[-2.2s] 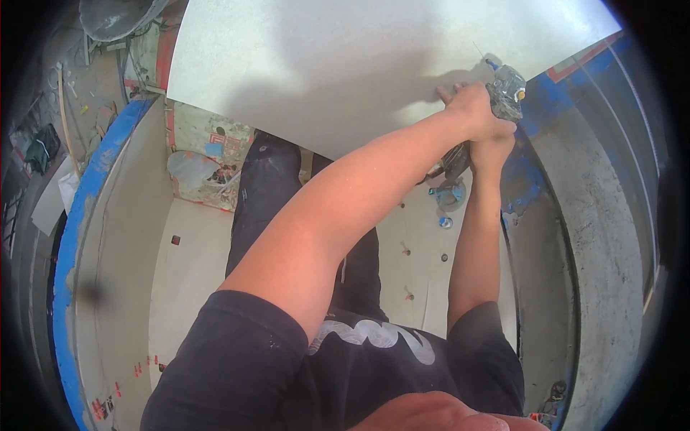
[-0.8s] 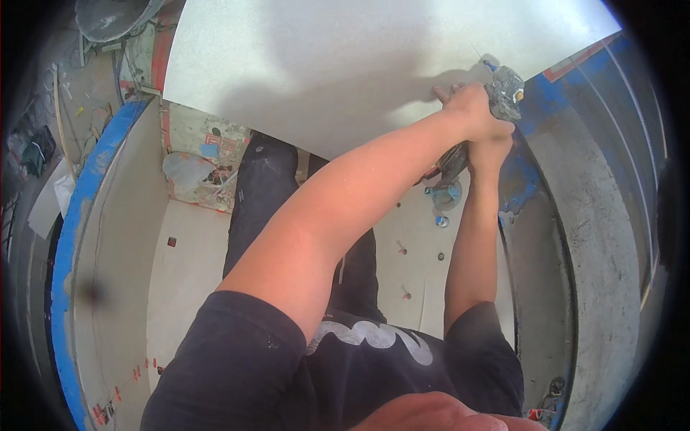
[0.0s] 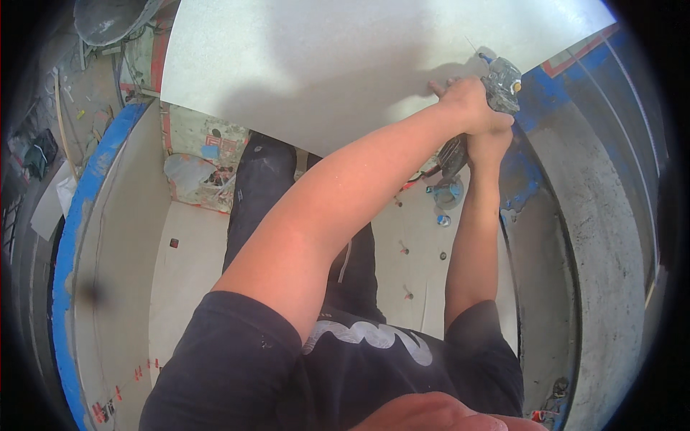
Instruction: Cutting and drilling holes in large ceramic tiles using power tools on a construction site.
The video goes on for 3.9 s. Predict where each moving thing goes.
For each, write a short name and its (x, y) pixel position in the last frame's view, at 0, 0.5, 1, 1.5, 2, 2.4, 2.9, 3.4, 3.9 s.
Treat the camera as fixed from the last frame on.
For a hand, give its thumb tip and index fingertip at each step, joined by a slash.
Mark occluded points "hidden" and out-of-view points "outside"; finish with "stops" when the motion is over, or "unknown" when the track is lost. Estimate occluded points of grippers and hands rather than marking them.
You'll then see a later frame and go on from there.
angle grinder with drill bit: (499, 93) (498, 92) (483, 204) (439, 230) (487, 147) (480, 103) (483, 98) stops
left hand: (506, 125)/(471, 100) (506, 127)/(471, 97) (431, 220)/(446, 187) (378, 233)/(409, 212) (460, 160)/(460, 121) (494, 139)/(462, 97) (488, 131)/(454, 84) stops
right hand: (471, 109)/(479, 107) (469, 108)/(476, 109) (468, 191)/(482, 192) (437, 222)/(441, 219) (462, 151)/(473, 147) (448, 115)/(454, 112) (449, 108)/(459, 105) (453, 106)/(460, 101) (456, 105)/(460, 102)

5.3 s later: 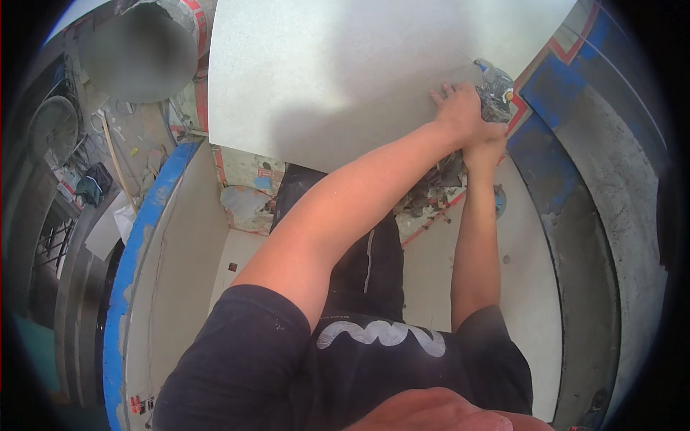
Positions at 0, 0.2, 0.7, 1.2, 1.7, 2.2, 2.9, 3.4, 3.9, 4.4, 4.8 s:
angle grinder with drill bit: (494, 101) (494, 101) (496, 99) (497, 98) (497, 97) (496, 96) (498, 96) (498, 97) (499, 97) (491, 223) (422, 264)
left hand: (501, 136)/(459, 89) (502, 136)/(459, 89) (502, 131)/(462, 90) (503, 131)/(467, 90) (505, 133)/(465, 88) (504, 132)/(465, 88) (505, 130)/(468, 89) (506, 131)/(466, 88) (505, 128)/(466, 87) (419, 248)/(447, 223) (362, 276)/(390, 255)
right hand: (467, 118)/(474, 117) (467, 116)/(476, 117) (466, 113)/(480, 113) (465, 113)/(480, 112) (466, 116)/(479, 114) (467, 116)/(479, 114) (468, 114)/(480, 112) (469, 115)/(479, 113) (469, 114)/(480, 113) (472, 218)/(487, 215) (419, 259)/(424, 254)

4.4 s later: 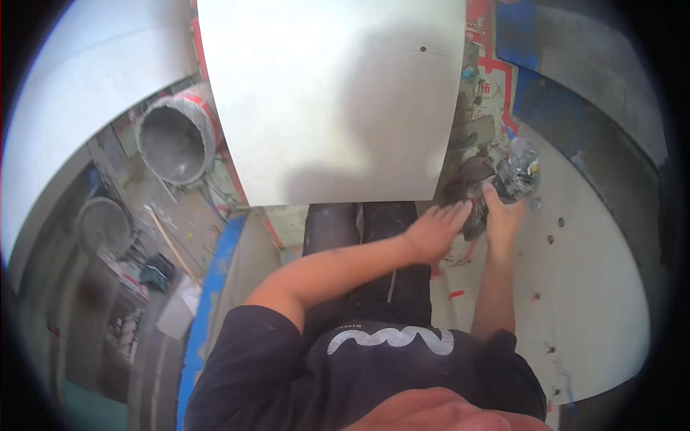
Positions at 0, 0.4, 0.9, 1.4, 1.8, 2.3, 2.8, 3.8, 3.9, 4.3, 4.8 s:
angle grinder with drill bit: (507, 181) (470, 254) (446, 276) (385, 260) (353, 244) (356, 234) hidden hidden hidden hidden hidden
large white ceramic tile: (329, 65) (329, 65) (329, 65) (329, 65) (329, 65) (329, 65) (329, 65) (331, 112) (332, 122) (349, 151) (346, 182)
left hand: (453, 235)/(466, 200) (417, 285)/(435, 255) (419, 308)/(407, 294) (325, 246)/(313, 225) (330, 248)/(310, 226) (347, 249)/(319, 220) (313, 244)/(297, 229) (263, 182)/(245, 180) (268, 190)/(248, 188) (291, 223)/(273, 220) (298, 248)/(287, 242)
right hand: (486, 184)/(500, 176) (464, 249)/(469, 245) (463, 276)/(448, 259) (378, 267)/(383, 264) (369, 243)/(360, 240) (367, 235)/(362, 234) (396, 220)/(393, 220) (434, 159)/(435, 164) (432, 168)/(435, 172) (435, 198)/(438, 200) (430, 228)/(433, 227)

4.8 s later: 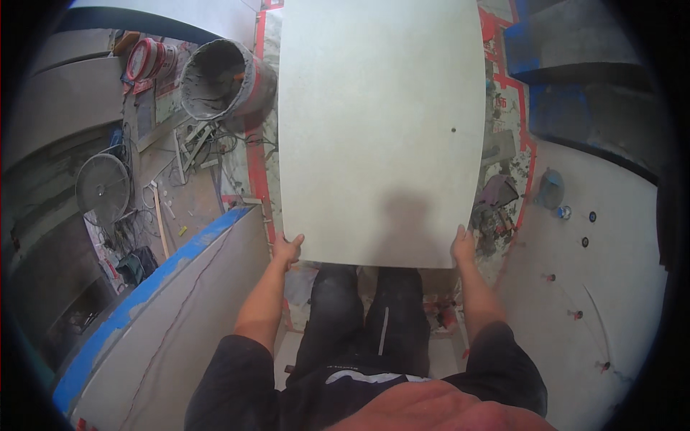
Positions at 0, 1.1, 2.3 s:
large white ceramic tile: (379, 116) (405, 187) hidden
left hand: (302, 237)/(290, 231) (274, 350)/(250, 338) unknown
right hand: (460, 225)/(462, 233) (526, 317)/(522, 317) unknown

